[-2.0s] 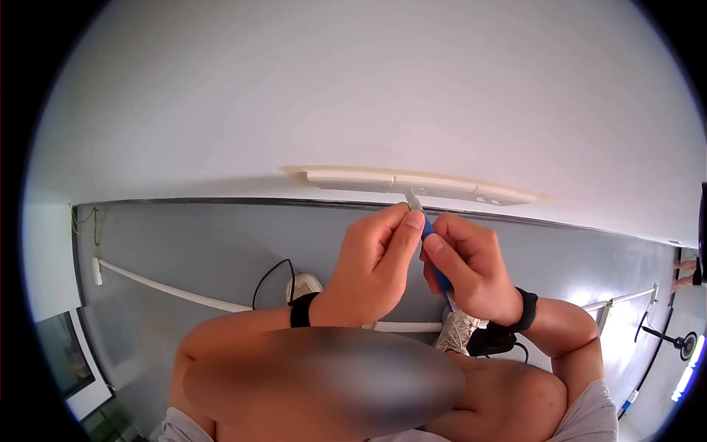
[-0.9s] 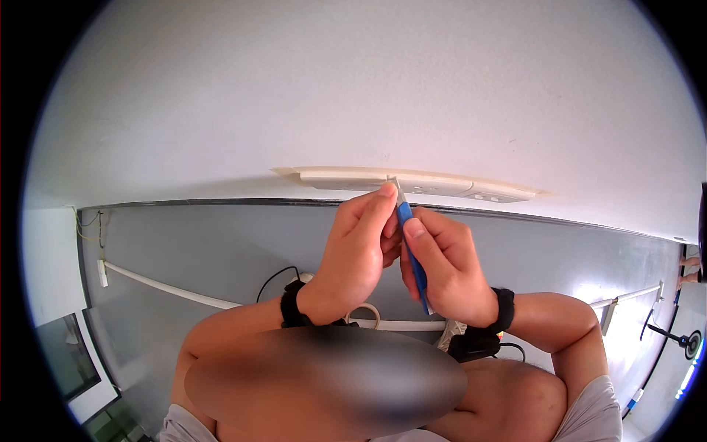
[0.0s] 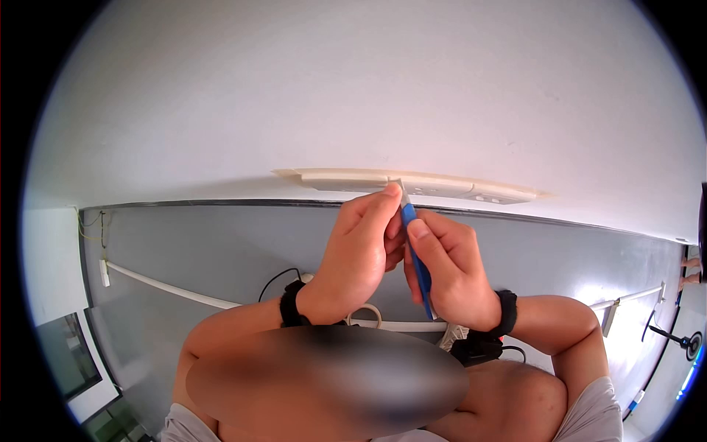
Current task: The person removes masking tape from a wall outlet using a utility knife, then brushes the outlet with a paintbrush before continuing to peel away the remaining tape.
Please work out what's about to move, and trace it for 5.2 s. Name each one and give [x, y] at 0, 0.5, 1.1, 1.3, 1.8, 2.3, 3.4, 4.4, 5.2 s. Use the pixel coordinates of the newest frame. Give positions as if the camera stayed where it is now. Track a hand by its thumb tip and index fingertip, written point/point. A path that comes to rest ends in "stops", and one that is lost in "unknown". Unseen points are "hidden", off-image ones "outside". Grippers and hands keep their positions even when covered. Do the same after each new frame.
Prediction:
blue utility knife: [415, 241] [414, 241] [414, 242] [417, 243] [418, 245] [426, 246] [425, 244] [436, 245] [443, 246]
left hand: [393, 178]/[384, 231] [394, 179]/[381, 230] [395, 182]/[385, 232] [398, 180]/[386, 232] [402, 184]/[389, 234] [413, 187]/[399, 236] [412, 181]/[402, 232] [417, 182]/[403, 233] unknown
right hand: [414, 221]/[403, 249] [415, 220]/[402, 250] [415, 222]/[405, 252] [420, 222]/[402, 251] [420, 224]/[409, 254] [432, 223]/[412, 254] [435, 220]/[419, 252] [440, 222]/[426, 254] [447, 224]/[434, 255]

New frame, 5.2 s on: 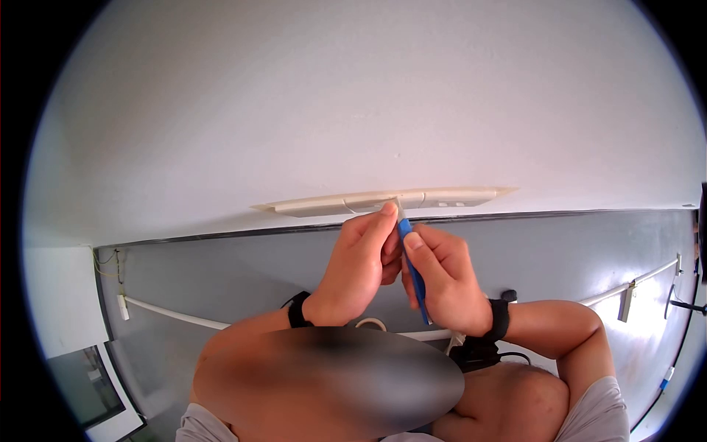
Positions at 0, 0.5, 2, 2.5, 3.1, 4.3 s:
blue utility knife: [412, 253] [395, 247] [402, 246] [402, 245] [418, 249] [447, 273]
right hand: [412, 232]/[405, 262] [393, 229]/[385, 257] [401, 227]/[393, 256] [402, 227]/[392, 253] [420, 228]/[412, 259] [444, 255]/[447, 276]

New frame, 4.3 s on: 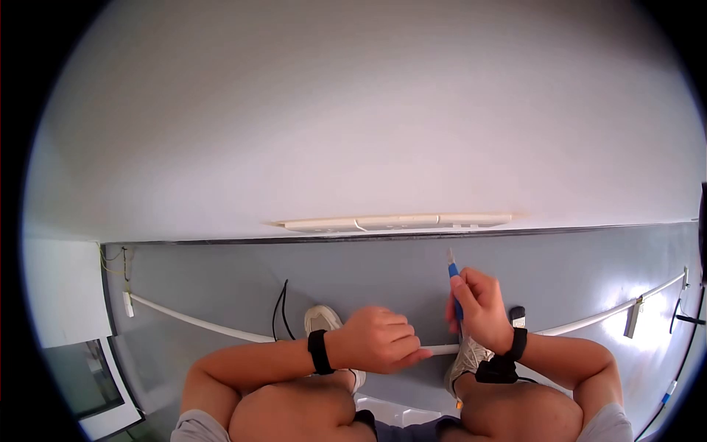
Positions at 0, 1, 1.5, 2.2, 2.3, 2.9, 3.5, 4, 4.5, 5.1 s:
blue utility knife: [456, 295] [462, 284] [461, 285] [453, 280] [445, 279] [398, 261] [398, 260] [397, 256] stops
left hand: [427, 346]/[396, 346] [435, 356]/[419, 355] [430, 340]/[433, 342] [430, 299]/[422, 302] [426, 284]/[417, 297] [383, 237]/[380, 261] [382, 228]/[379, 262] [382, 225]/[379, 264] [384, 223]/[379, 263] [388, 224]/[382, 262]
right hand: [455, 276]/[457, 298] [455, 282]/[460, 285] [464, 283]/[454, 280] [452, 284]/[459, 280] [445, 281]/[454, 279] [395, 259]/[400, 261] [395, 257]/[396, 269] [397, 249]/[393, 278] [398, 247]/[394, 277] [401, 249]/[399, 274]

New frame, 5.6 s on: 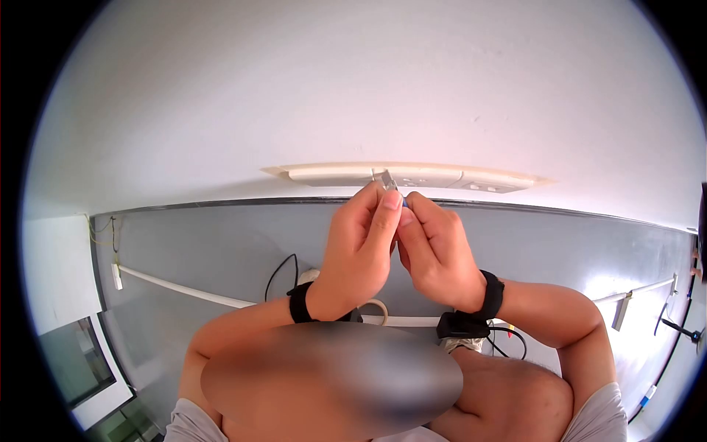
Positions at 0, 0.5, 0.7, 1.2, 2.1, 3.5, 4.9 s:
blue utility knife: [405, 212] [404, 211] [405, 210] [412, 213] [428, 213] [410, 206] [498, 249]
left hand: [395, 190]/[397, 225] [385, 196]/[421, 222] [383, 196]/[421, 215] [390, 198]/[421, 219] [403, 199]/[434, 219] [386, 183]/[442, 205] [475, 262]/[477, 247]
right hand: [399, 213]/[404, 231] [400, 211]/[410, 229] [402, 210]/[411, 228] [409, 210]/[417, 230] [422, 213]/[428, 232] [407, 206]/[415, 221] [496, 237]/[496, 248]

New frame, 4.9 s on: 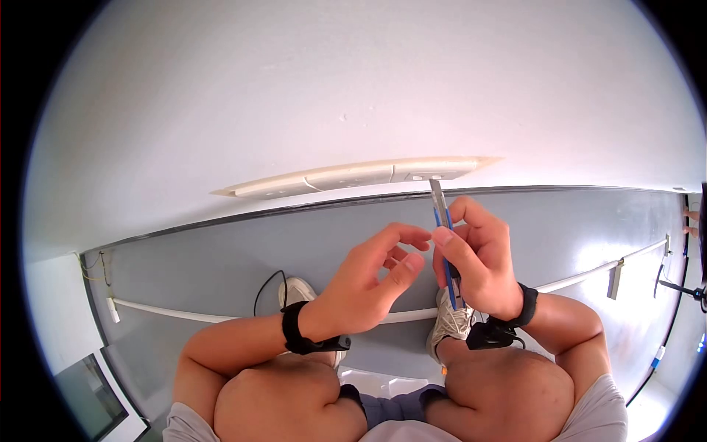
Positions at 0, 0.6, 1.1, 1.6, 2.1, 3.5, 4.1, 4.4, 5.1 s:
blue utility knife: [445, 240] [441, 229] [447, 224] [437, 220] [433, 220] [424, 221] [428, 223] [421, 221] [422, 220]
left hand: [421, 255]/[428, 239] [456, 285]/[441, 285] [451, 242]/[442, 239] [476, 221]/[471, 221] [465, 213]/[463, 233] [452, 209]/[455, 231] [454, 208]/[453, 229] [444, 205]/[450, 227] [448, 206]/[450, 230]
right hand: [440, 227]/[443, 238] [438, 215]/[435, 224] [443, 207]/[442, 220] [436, 201]/[433, 218] [428, 202]/[436, 221] [422, 205]/[428, 222] [424, 207]/[430, 221] [416, 204]/[427, 218] [416, 203]/[426, 219]

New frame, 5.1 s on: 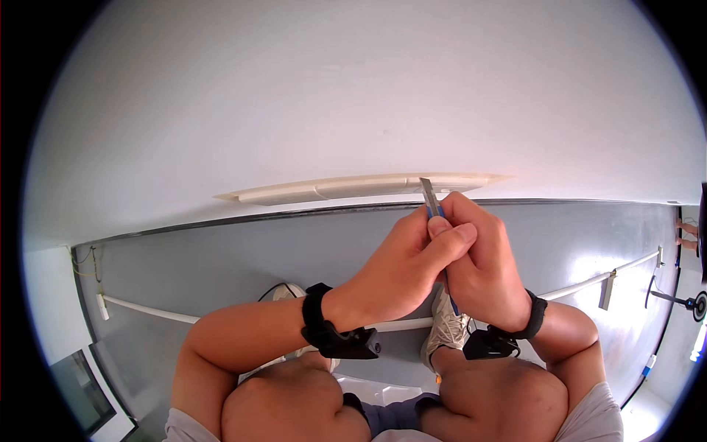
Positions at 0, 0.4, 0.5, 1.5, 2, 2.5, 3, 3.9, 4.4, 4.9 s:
blue utility knife: [440, 236] [441, 236] [438, 236] [442, 246] [442, 232] [437, 238] [442, 236] [381, 241] [383, 236] [410, 240]
left hand: [468, 225]/[466, 248] [468, 225]/[467, 247] [465, 225]/[465, 246] [468, 237]/[469, 246] [430, 240]/[431, 250] [360, 217]/[358, 180] [368, 249]/[354, 257] [361, 210]/[353, 249] [363, 198]/[355, 239] [392, 201]/[377, 242]
right hand: [435, 220]/[443, 235] [438, 221]/[447, 235] [435, 221]/[443, 234] [438, 231]/[442, 240] [434, 232]/[443, 231] [435, 239]/[445, 239] [442, 236]/[447, 237] [378, 246]/[400, 260] [378, 239]/[396, 260] [404, 237]/[412, 262]

